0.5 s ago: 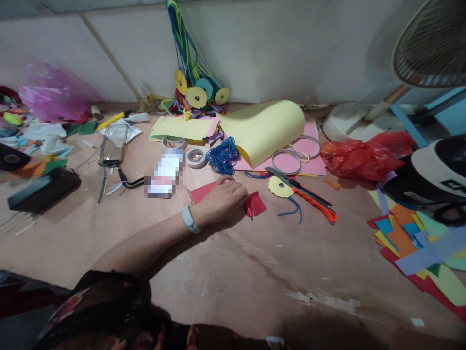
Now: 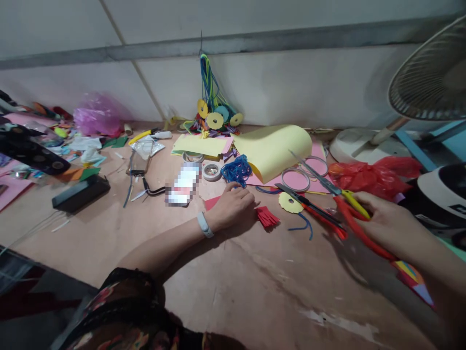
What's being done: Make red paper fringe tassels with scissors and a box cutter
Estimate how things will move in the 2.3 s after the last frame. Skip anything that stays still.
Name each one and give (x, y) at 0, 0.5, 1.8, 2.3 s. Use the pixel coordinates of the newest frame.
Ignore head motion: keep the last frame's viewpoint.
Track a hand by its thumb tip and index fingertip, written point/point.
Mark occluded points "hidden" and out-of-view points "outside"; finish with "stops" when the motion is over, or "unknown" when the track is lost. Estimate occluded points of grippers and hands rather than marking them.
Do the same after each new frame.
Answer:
red paper square: (216, 203) (216, 203) (266, 256) (262, 248)
left hand: (256, 201)/(248, 205) (211, 160)/(213, 154) (259, 269)/(260, 265) (253, 253)/(247, 249)
right hand: (331, 210)/(336, 207) (341, 205)/(350, 205) (297, 288)/(290, 267) (274, 260)/(283, 266)

